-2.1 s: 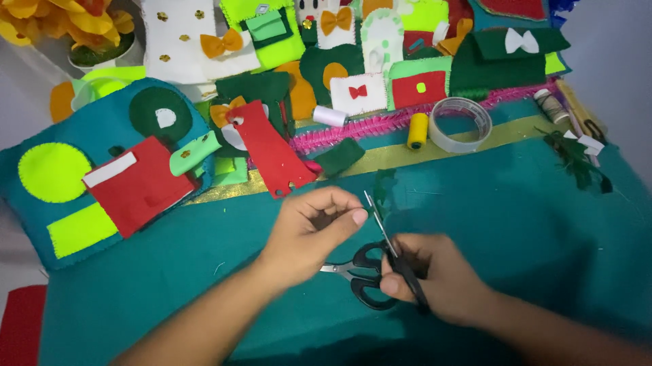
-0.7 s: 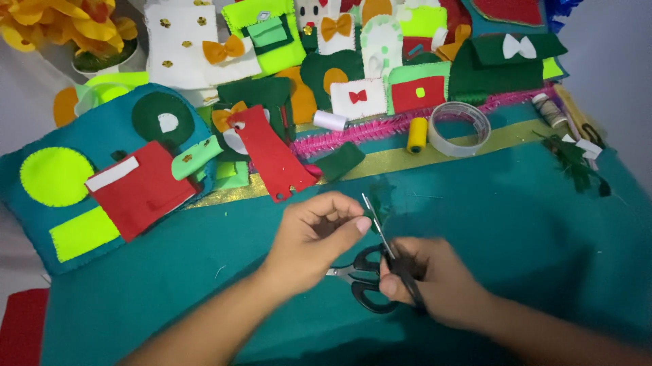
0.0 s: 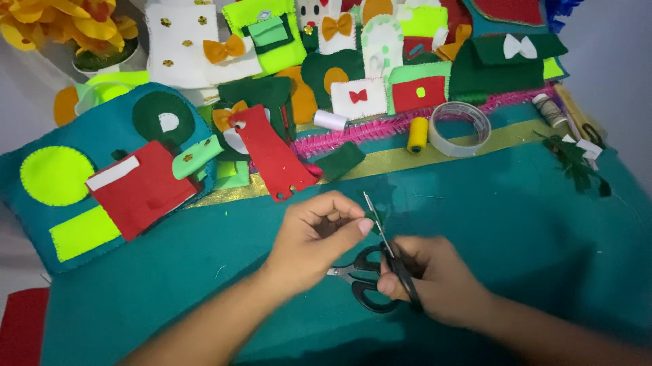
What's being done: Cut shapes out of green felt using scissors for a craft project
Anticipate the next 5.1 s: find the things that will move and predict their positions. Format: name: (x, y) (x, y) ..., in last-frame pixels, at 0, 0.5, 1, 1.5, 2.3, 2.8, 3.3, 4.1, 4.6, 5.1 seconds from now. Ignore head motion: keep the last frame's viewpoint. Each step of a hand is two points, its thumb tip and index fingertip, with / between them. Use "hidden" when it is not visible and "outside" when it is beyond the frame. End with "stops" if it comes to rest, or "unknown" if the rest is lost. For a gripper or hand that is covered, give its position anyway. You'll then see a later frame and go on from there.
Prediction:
left hand: (370, 224)/(367, 226) (366, 224)/(365, 218) (363, 219)/(364, 216) (364, 218)/(363, 218) (368, 220)/(369, 219) (369, 220)/(369, 215) (362, 214)/(363, 212) (360, 213)/(359, 213) (362, 217)/(360, 212) (358, 211)/(359, 208)

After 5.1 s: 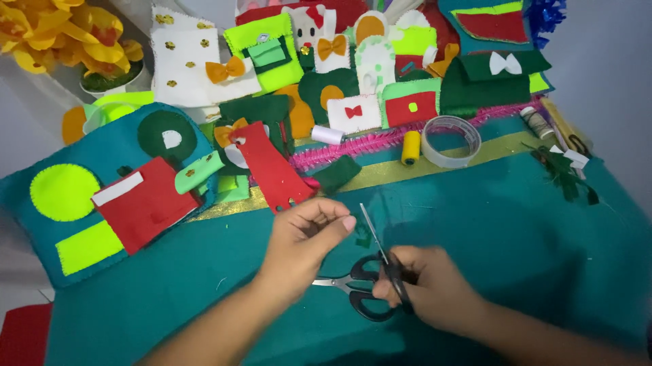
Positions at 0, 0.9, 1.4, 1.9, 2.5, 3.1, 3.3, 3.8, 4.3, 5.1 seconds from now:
black-handled scissors: (388, 264) (390, 249) (430, 232) (445, 216) (489, 191) (543, 160) (528, 196) (497, 198) (491, 199) (478, 200)
small green felt scrap: (363, 235) (356, 235) (392, 226) (393, 227) (425, 196) hidden hidden hidden hidden hidden
red felt strip with holes: (271, 168) (271, 168) (271, 168) (271, 168) (271, 168) (271, 168) (271, 168) (271, 168) (271, 168) (254, 151)
left hand: (353, 222)/(354, 219) (331, 223)/(333, 222) (324, 226)/(324, 225) (290, 180)/(302, 177) (330, 210)/(322, 199) (312, 191)/(313, 188) (312, 191)/(313, 189) (282, 180)/(281, 160) (307, 184)/(296, 165) (304, 177)/(299, 152)
right hand: (369, 288)/(384, 291) (376, 259)/(389, 250) (403, 233)/(414, 222) (414, 232)/(422, 218) (447, 203)/(451, 188) (537, 173)/(544, 148) (524, 211)/(558, 214) (499, 211)/(512, 197) (433, 207)/(427, 193) (429, 212)/(434, 210)

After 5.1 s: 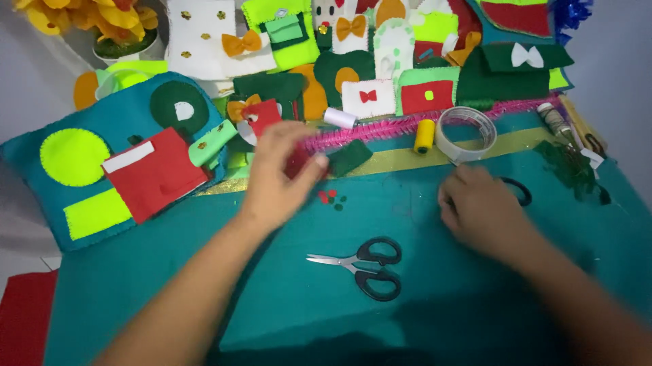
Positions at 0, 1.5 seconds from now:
left hand: (319, 158)/(316, 132) (342, 183)/(344, 162)
right hand: (440, 203)/(446, 201) (561, 313)/(538, 299)

